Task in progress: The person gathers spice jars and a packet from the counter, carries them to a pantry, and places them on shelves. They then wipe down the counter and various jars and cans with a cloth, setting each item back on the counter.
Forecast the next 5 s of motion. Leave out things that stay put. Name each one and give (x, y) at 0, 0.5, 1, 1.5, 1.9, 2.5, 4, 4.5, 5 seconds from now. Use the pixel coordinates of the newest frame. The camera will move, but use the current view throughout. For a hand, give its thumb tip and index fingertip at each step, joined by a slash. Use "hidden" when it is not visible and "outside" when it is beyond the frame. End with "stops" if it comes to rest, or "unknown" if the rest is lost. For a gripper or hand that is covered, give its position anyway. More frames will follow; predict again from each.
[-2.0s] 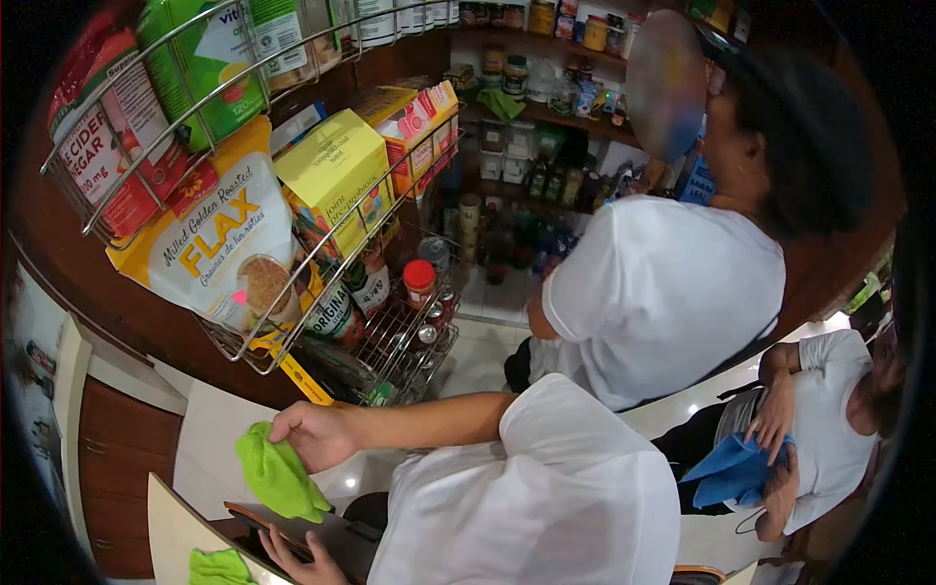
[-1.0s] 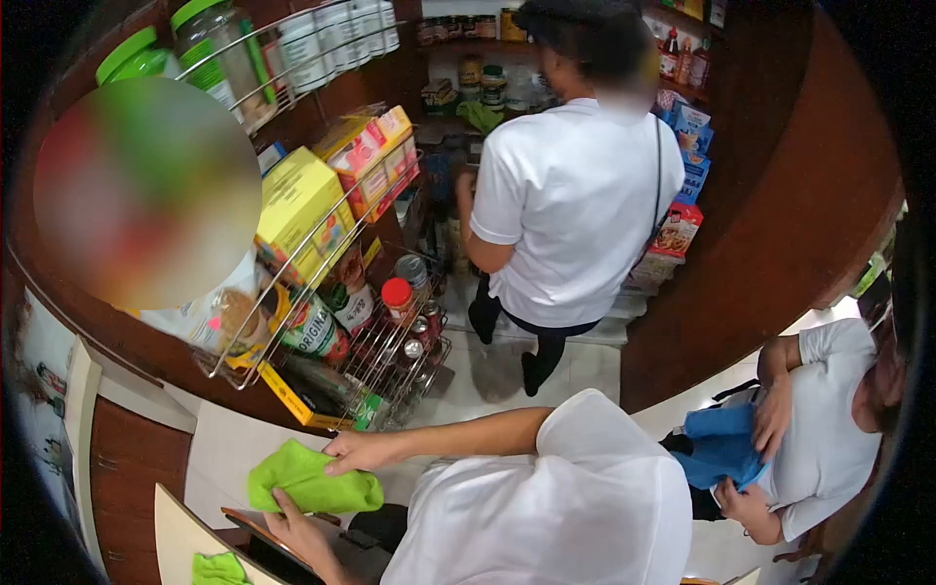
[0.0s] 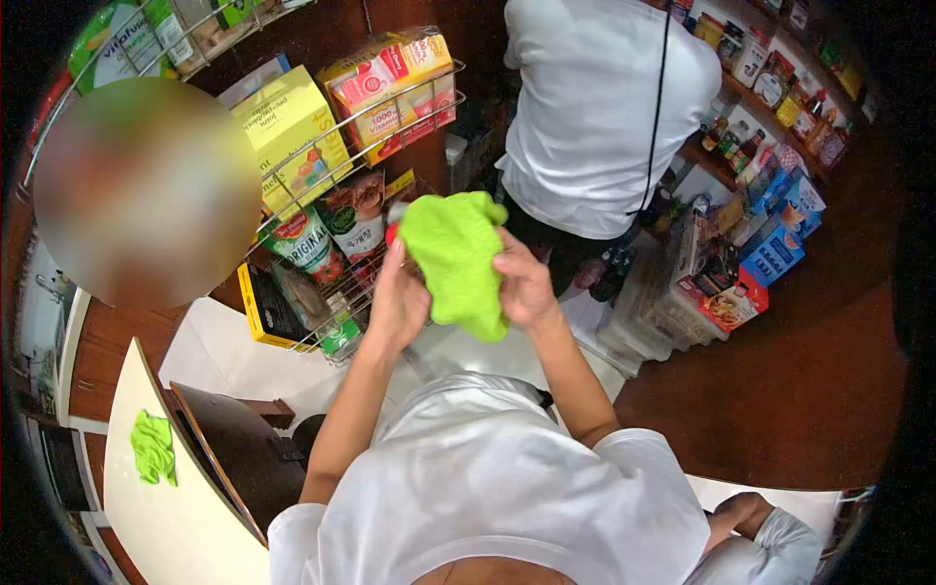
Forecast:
green microfiber cloth: (458, 260) (473, 284) (465, 315) (374, 340) (359, 336) (370, 351) (364, 362) (352, 358) (390, 347)
left hand: (398, 238)/(429, 229) (453, 279)/(456, 258) (450, 324)/(444, 307) (371, 332)/(363, 322) (337, 333)/(323, 325) (341, 326)/(340, 322) (336, 357)/(337, 347) (328, 355)/(328, 344) (361, 338)/(359, 322)
right hand: (497, 252)/(471, 229) (512, 282)/(509, 268) (513, 308)/(512, 295) (406, 355)/(392, 331) (387, 330)/(386, 323) (397, 328)/(397, 321) (382, 336)/(388, 340) (369, 333)/(376, 333) (396, 325)/(420, 330)

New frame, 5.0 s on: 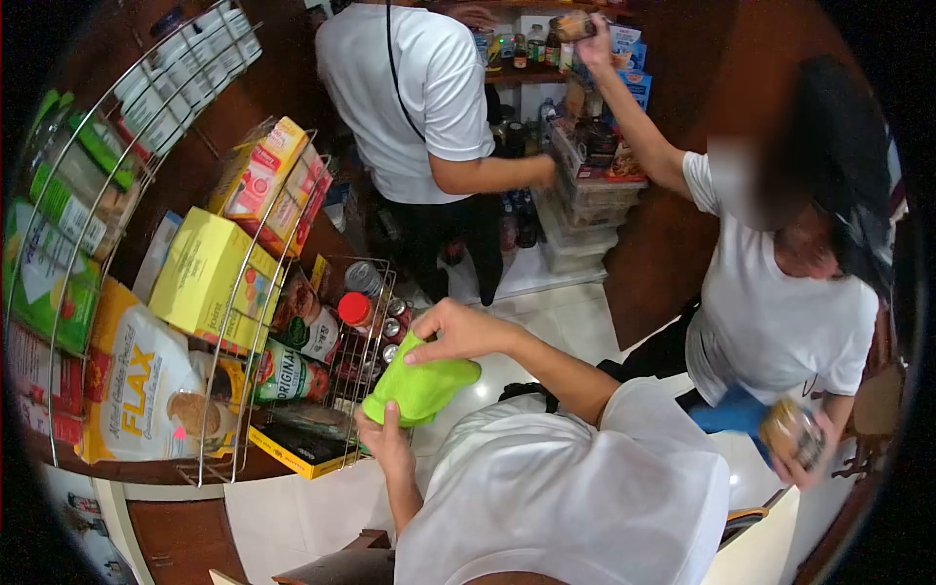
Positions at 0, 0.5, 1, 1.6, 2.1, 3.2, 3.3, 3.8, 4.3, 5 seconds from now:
green microfiber cloth: (418, 383) (477, 257) (489, 154) (515, 118) (517, 108) (506, 129) (506, 132) (522, 145) (530, 158) (525, 178)
left hand: (390, 399)/(377, 390) (435, 255)/(420, 245) (473, 142)/(471, 133) (504, 97)/(505, 92) (508, 77)/(499, 66) (496, 98)/(485, 90) (497, 103)/(489, 95) (515, 116)/(509, 112) (529, 129)/(524, 125) (517, 145)/(513, 142)
right hand: (411, 357)/(429, 350) (502, 191)/(503, 192) (529, 24)/(518, 27) (545, 46)/(533, 46) (511, 4)/(494, 6) (447, 3)/(432, 9) (449, 5)/(435, 10) outside outside (479, 40)/(480, 43)

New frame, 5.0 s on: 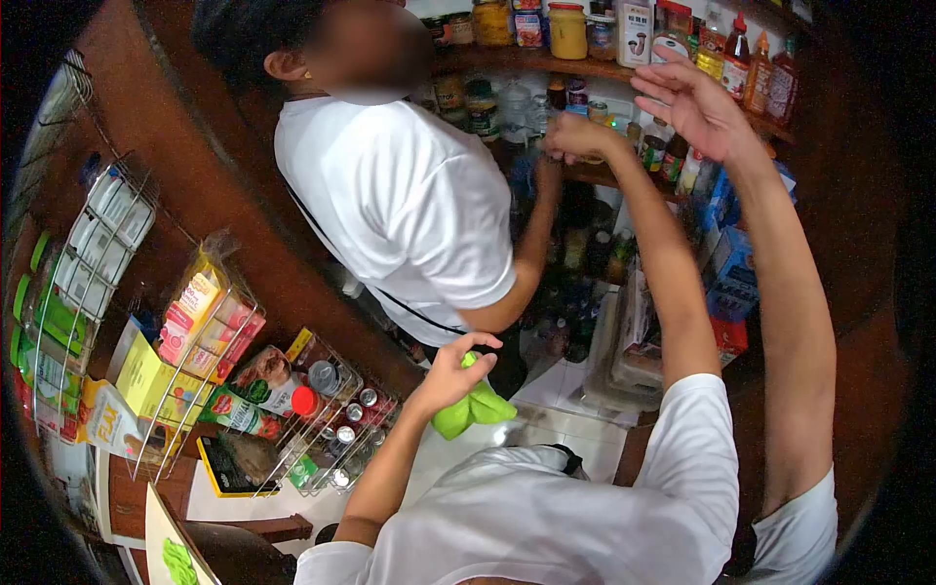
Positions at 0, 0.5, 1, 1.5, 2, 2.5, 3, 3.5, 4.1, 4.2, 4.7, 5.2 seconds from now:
green microfiber cloth: (472, 407) (455, 425) (472, 423) (476, 403) (473, 406) (460, 417) (464, 418) (480, 433) hidden hidden hidden hidden
glass jar with black lid and picture label: hidden hidden (558, 125) (519, 298) (461, 341) (438, 361) (439, 359) (456, 365) (500, 163) (500, 151) (508, 146) (465, 207)
dark jar with gold lid and orange label: hidden hidden hidden hidden hidden hidden hidden hidden hidden hidden (437, 40) (416, 63)
left hand: (492, 354)/(496, 342) (471, 374)/(475, 353) (502, 373)/(509, 348) (542, 359)/(522, 288) (507, 375)/(488, 325) (489, 393)/(473, 343) (487, 386)/(465, 332) (499, 407)/(479, 351) (512, 228)/(465, 209) (515, 214)/(466, 201) (542, 205)/(491, 198) (509, 221)/(476, 225)
right hand: (535, 141)/(543, 142) (493, 87)/(498, 70) (542, 136)/(580, 98) (638, 133)/(642, 92) (532, 129)/(523, 135) (507, 138)/(519, 125) (480, 154)/(486, 144) (440, 97)/(449, 82) (414, 20)/(424, 4) (418, 25)/(431, 12) (419, 28)/(428, 11) (413, 35)/(421, 18)

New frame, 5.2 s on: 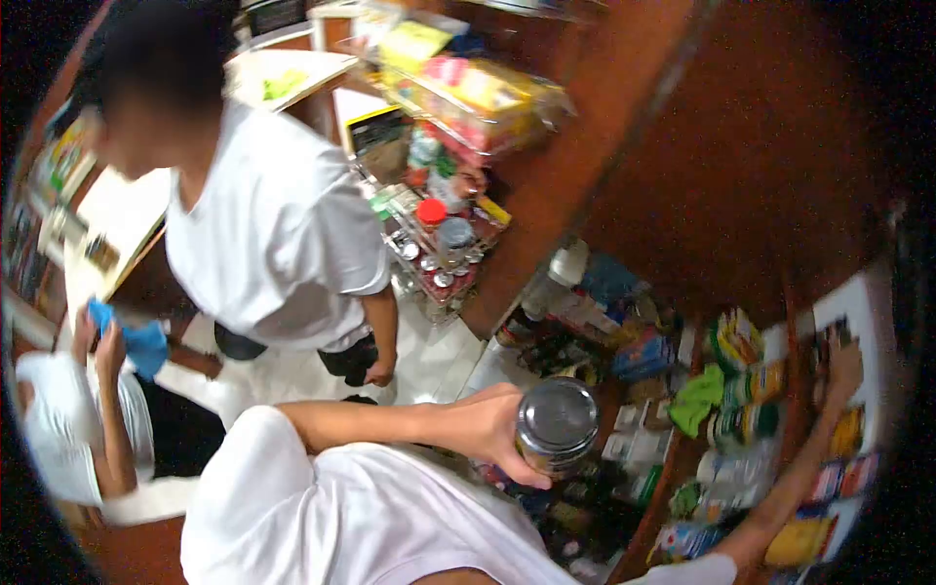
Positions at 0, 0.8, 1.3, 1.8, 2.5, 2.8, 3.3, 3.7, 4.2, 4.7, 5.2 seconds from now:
green microfiber cloth: hidden (232, 320) (133, 313) (128, 247) (156, 227) (155, 226) (163, 183) (143, 146) (139, 172) (128, 168) (138, 155)
glass jar with black lid and picture label: (556, 430) (209, 254) (97, 259) (106, 200) (141, 179) (143, 177) (143, 177) (149, 180) (122, 176) (124, 171) (123, 164)
dark jar with gold lid and orange label: (801, 342) (570, 222) (92, 230) (144, 163) (164, 162) stops
crunchy garlic jar with black lid: hidden hidden hidden (160, 164) (177, 156) (178, 157) (172, 141) stops
left hand: (544, 477)/(556, 435) (256, 298)/(258, 248) (130, 268)/(125, 263) (125, 198)/(129, 202) (157, 187)/(149, 197) (154, 195)/(140, 204) (138, 172)/(131, 178) (160, 181)/(149, 182) (125, 177)/(132, 175) (123, 176)/(131, 172) (110, 170)/(125, 161)
right hand: (835, 331)/(852, 337) (537, 222)/(553, 180) (87, 230)/(94, 194) (137, 161)/(151, 142) (158, 164)/(167, 149) (160, 164)/(166, 148) (162, 171)/(165, 172) (140, 147)/(140, 143) (139, 175)/(135, 167) (134, 168)/(128, 163) (136, 167)/(135, 147)

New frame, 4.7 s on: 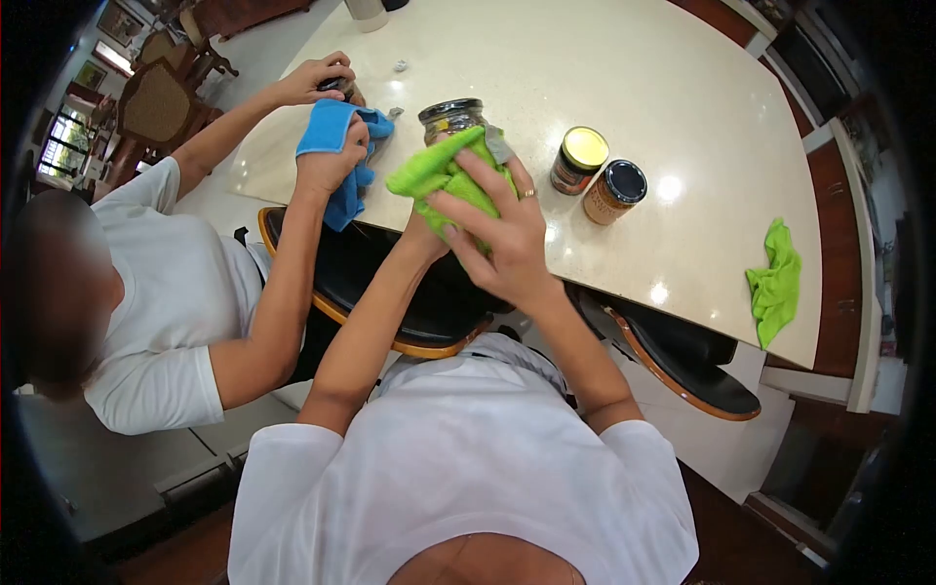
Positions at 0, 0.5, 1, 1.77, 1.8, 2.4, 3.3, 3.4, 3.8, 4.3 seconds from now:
green microfiber cloth: (453, 178) (507, 187) (509, 167) (427, 236) (434, 247) (573, 161) (552, 173) (536, 173) (467, 206) (558, 196)
glass jar with black lid and picture label: (455, 135) (452, 140) (465, 119) (457, 151) (454, 154) (473, 132) (408, 82) stops
dark jar with gold lid and orange label: (578, 161) (578, 161) (578, 161) (578, 161) (578, 161) (562, 176) (523, 153) (505, 151) (489, 135) (487, 177)
left hand: (441, 144)/(478, 135) (403, 116)/(477, 117) (443, 119)/(483, 107) (454, 148)/(468, 141) (463, 150)/(463, 142) (497, 150)/(469, 114) (561, 200)/(527, 109) (554, 194)/(523, 115) (464, 114)/(521, 135) (472, 136)/(522, 143)
right hand: (466, 201)/(467, 160) (472, 208)/(522, 152) (506, 157)/(527, 118) (455, 247)/(434, 222) (458, 255)/(436, 232) (565, 160)/(561, 120) (554, 178)/(571, 129) (538, 191)/(561, 133) (482, 243)/(466, 204) (563, 198)/(596, 160)

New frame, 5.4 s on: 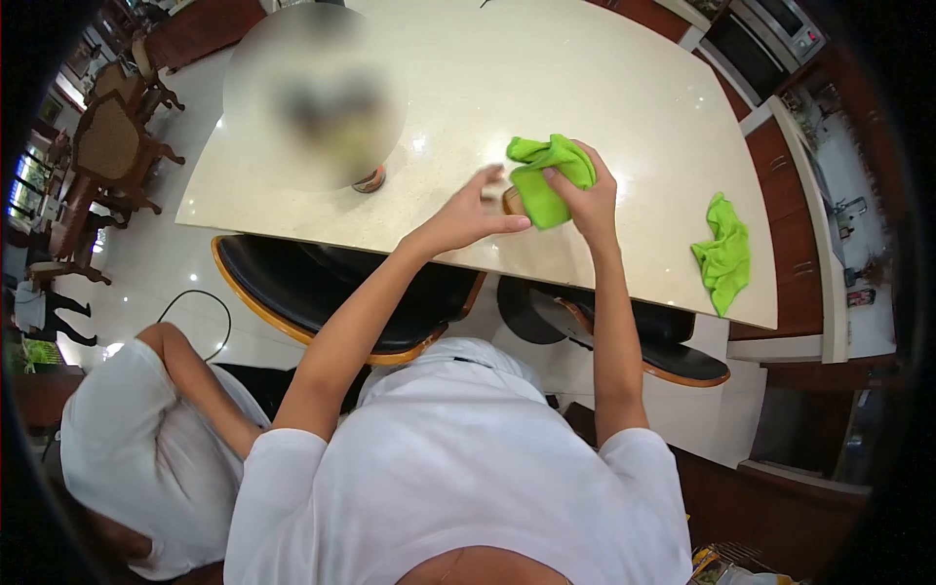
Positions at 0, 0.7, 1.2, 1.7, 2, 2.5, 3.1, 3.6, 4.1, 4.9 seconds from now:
green microfiber cloth: (550, 175) (522, 205) (541, 171) (444, 214) (414, 210) (343, 149) (455, 147) (460, 184) (451, 155) (521, 120)
dark jar with gold lid and orange label: (366, 168) (366, 168) (366, 168) (366, 168) (366, 168) (351, 175) (369, 150) stops
crunchy garlic jar with black lid: (521, 200) (513, 163) (503, 220) (431, 156) (321, 207) (306, 170) (321, 163) stops
left hand: (514, 213)/(492, 163) (490, 176)/(518, 178) (483, 216)/(517, 208) (396, 178)/(442, 170) (337, 225)/(328, 199) (317, 187)/(304, 165) (286, 220)/(270, 195) (305, 216)/(272, 197) (302, 520)/(270, 537) (372, 193)/(323, 175)
right hand: (547, 168)/(560, 141) (506, 200)/(548, 166) (553, 151)/(530, 134) (439, 228)/(456, 173) (435, 217)/(420, 177) (349, 138)/(354, 109) (452, 119)/(465, 108) (410, 185)/(394, 147) (459, 153)/(447, 140) (538, 82)/(496, 85)

